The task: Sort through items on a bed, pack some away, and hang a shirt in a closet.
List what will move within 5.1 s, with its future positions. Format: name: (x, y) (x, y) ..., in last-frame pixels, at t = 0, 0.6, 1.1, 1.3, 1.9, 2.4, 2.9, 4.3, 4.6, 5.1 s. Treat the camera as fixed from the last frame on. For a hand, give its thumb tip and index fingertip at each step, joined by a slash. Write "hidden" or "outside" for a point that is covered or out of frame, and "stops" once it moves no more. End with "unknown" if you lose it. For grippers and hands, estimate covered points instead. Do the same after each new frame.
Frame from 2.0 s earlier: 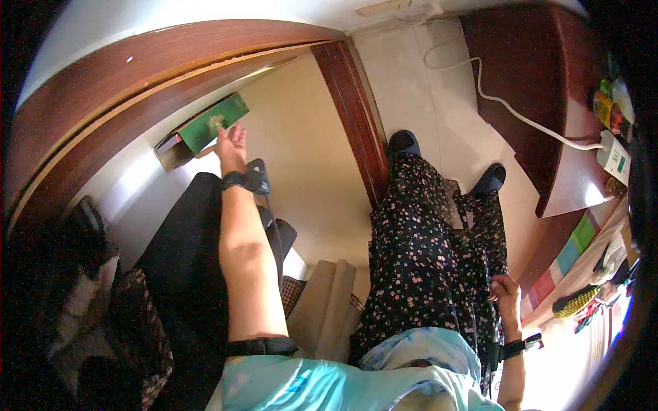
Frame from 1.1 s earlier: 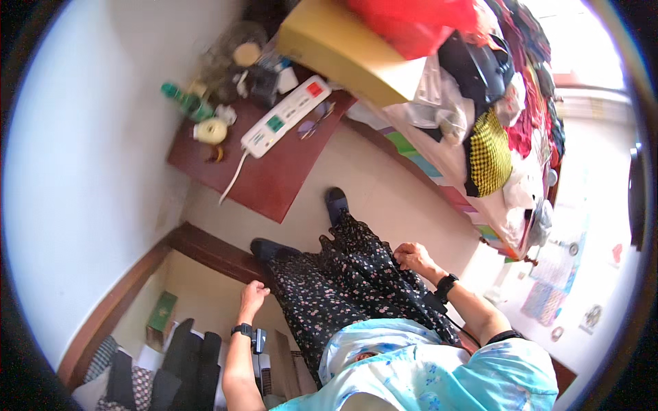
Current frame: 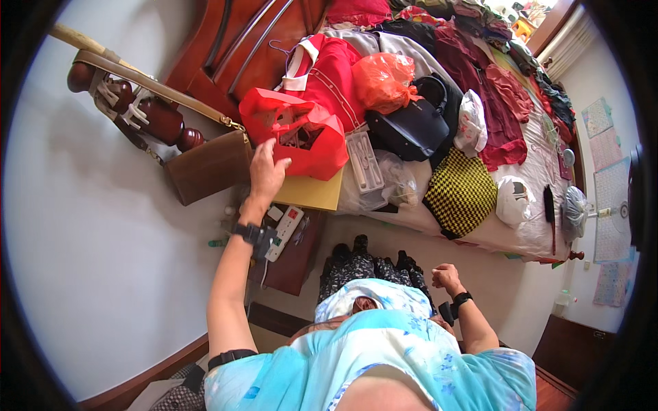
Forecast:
red fabric tote bag: (296, 132) (297, 133) (316, 139) (333, 163) (315, 299) (262, 349) (242, 353) (271, 355) (266, 350) (266, 350)
left hand: (287, 161)/(274, 141) (292, 130)/(283, 119) (308, 119)/(306, 123) (318, 139)/(317, 143) (316, 293)/(309, 295) (272, 344)/(271, 346) (251, 349)/(250, 350) (298, 369)/(296, 369) (266, 366)/(261, 368) (241, 362)/(243, 366)
right hand: (433, 270)/(433, 273) (428, 286)/(426, 288) (422, 264)/(420, 267) (419, 247)/(419, 254) (403, 242)/(409, 245) (408, 269)/(411, 271) (379, 305)/(380, 307) (364, 322)/(363, 319) stops

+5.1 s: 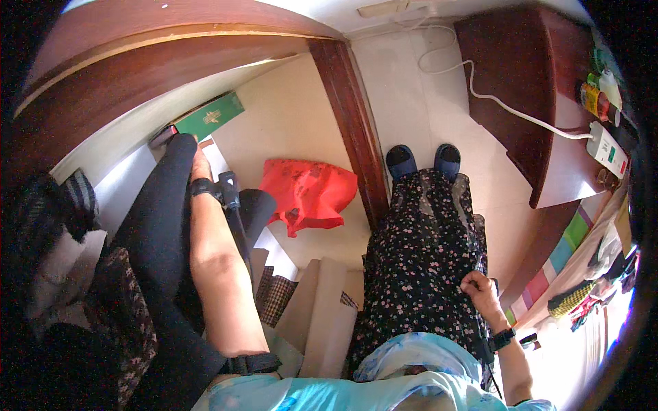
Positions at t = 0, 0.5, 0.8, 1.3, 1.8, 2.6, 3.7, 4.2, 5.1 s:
red fabric tote bag: (308, 193) (308, 193) (308, 193) (308, 193) (308, 193) (308, 193) (293, 190) (222, 162) (221, 154)
green and tan paper gift bag: (202, 120) (209, 121) (218, 114) (248, 94) (263, 123) (237, 98) (235, 109) stops
left hand: (197, 129)/(194, 133) (188, 126)/(188, 131) (200, 122)/(199, 124) (256, 96)/(254, 87) (324, 178)/(313, 170) (258, 100)/(218, 87) (310, 194)/(314, 190) (242, 169)/(239, 169) (285, 132)/(272, 127)
right hand: (464, 287)/(467, 284) (465, 284)/(468, 282) (464, 284)/(466, 281) (464, 281)/(466, 280) (465, 281)/(467, 280) (466, 277)/(468, 278) (472, 272)/(474, 272) (472, 267)/(475, 268) (470, 264)/(473, 264)

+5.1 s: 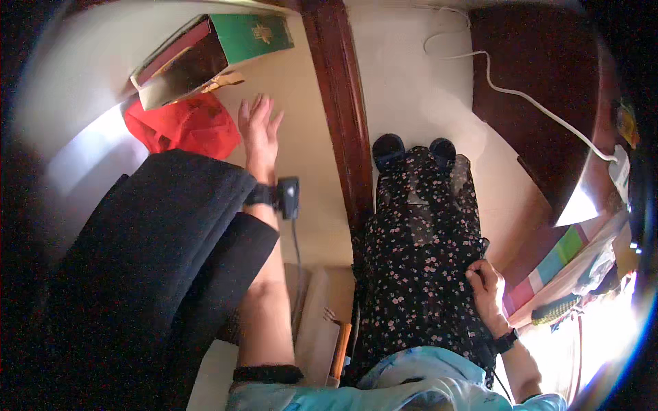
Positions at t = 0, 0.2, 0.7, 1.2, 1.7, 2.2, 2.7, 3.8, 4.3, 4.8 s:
white plastic bag with red print: hidden hidden (532, 330) (532, 330) (532, 330) (532, 330) (532, 330) (529, 319) (546, 345) (575, 332)
left hand: (263, 102)/(247, 98) (286, 63)/(287, 62) (370, 231)/(371, 213) (386, 219)/(388, 184) (541, 286)/(552, 252) (613, 275)/(618, 253) (617, 274)/(621, 252) (583, 305)/(587, 290) (596, 295)/(598, 286) (576, 331)/(581, 319)
right hand: (471, 271)/(473, 271) (464, 274)/(468, 271) (475, 274)/(473, 271) (484, 297)/(481, 293) (540, 298)/(536, 294) (486, 336)/(483, 335) (496, 333)/(492, 333) (514, 328)/(514, 325) (537, 353)/(538, 352) (580, 330)/(578, 331)

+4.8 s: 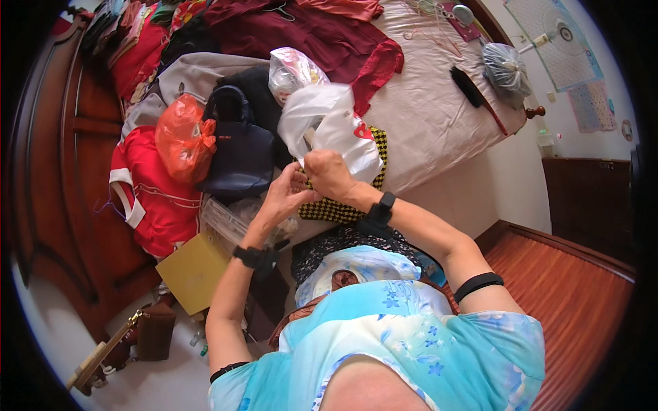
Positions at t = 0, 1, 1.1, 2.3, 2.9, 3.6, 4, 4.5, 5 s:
white plastic bag with red print: (329, 132) (358, 138) (357, 139) (342, 158) stops
left hand: (312, 192)/(304, 168) (305, 145)/(303, 149) (304, 147)/(302, 152) (329, 151)/(328, 153) (312, 157)/(316, 157) (350, 172)/(357, 170) (352, 172)/(347, 175) (338, 170)/(340, 172) (344, 160)/(348, 156)
right hand: (307, 170)/(313, 167) (417, 151)/(418, 152) (418, 147)/(420, 148) (363, 156)/(356, 155) (362, 164)/(350, 158) (348, 159)/(351, 166) (352, 160)/(346, 161) (344, 152)/(346, 159) (340, 153)/(343, 164)

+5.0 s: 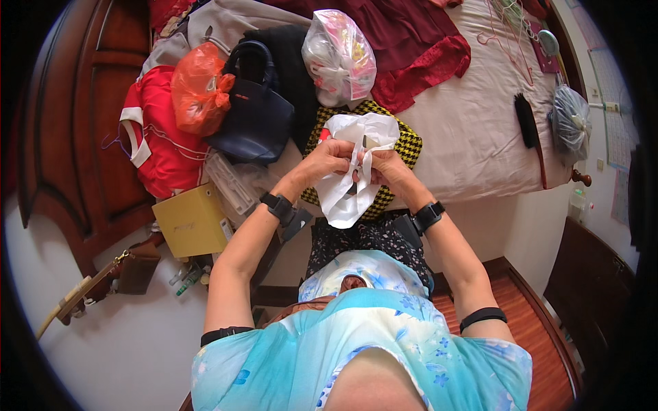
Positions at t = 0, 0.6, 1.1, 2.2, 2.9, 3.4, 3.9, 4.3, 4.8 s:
left hand: (359, 164)/(366, 160) (364, 160)/(366, 151) (341, 146)/(339, 139) (340, 141)/(337, 140) (354, 152)/(349, 155) (348, 152)/(341, 154) (353, 162)/(342, 157) (347, 146)/(337, 152) (344, 153)/(345, 154)
right hand: (360, 153)/(359, 166) (362, 151)/(360, 150) (380, 160)/(385, 160) (381, 157)/(380, 161) (379, 145)/(376, 149) (364, 167)/(375, 172) (366, 165)/(373, 171) (348, 166)/(347, 164) (353, 169)/(344, 155)

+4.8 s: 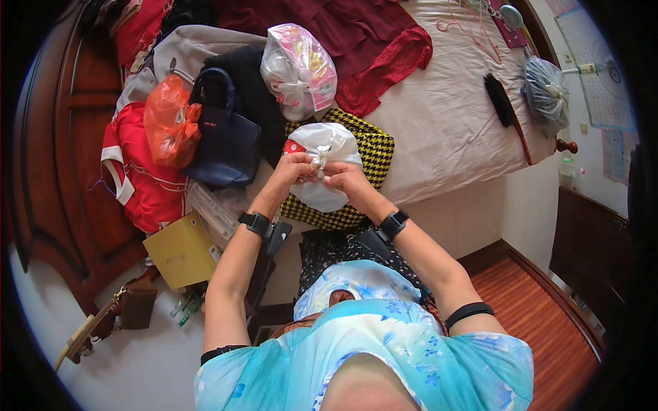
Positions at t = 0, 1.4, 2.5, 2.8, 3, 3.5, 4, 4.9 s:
white plastic bag with red print: (322, 164) (303, 187) (297, 341) (295, 350) (290, 354) (287, 346) (281, 339) (276, 348)
left hand: (314, 166)/(316, 166) (315, 197)/(316, 200) (307, 321)/(312, 322) (303, 335)/(307, 337) (298, 346)/(302, 346) (296, 345)/(298, 343) (294, 340)/(295, 338) (319, 334)/(319, 331)
right hand: (325, 179)/(315, 167) (372, 193)/(372, 194) (318, 260)/(324, 260) (317, 262)/(320, 261) (310, 254)/(314, 253) (299, 268)/(302, 268) (318, 285)/(321, 286) (291, 286)/(295, 284)

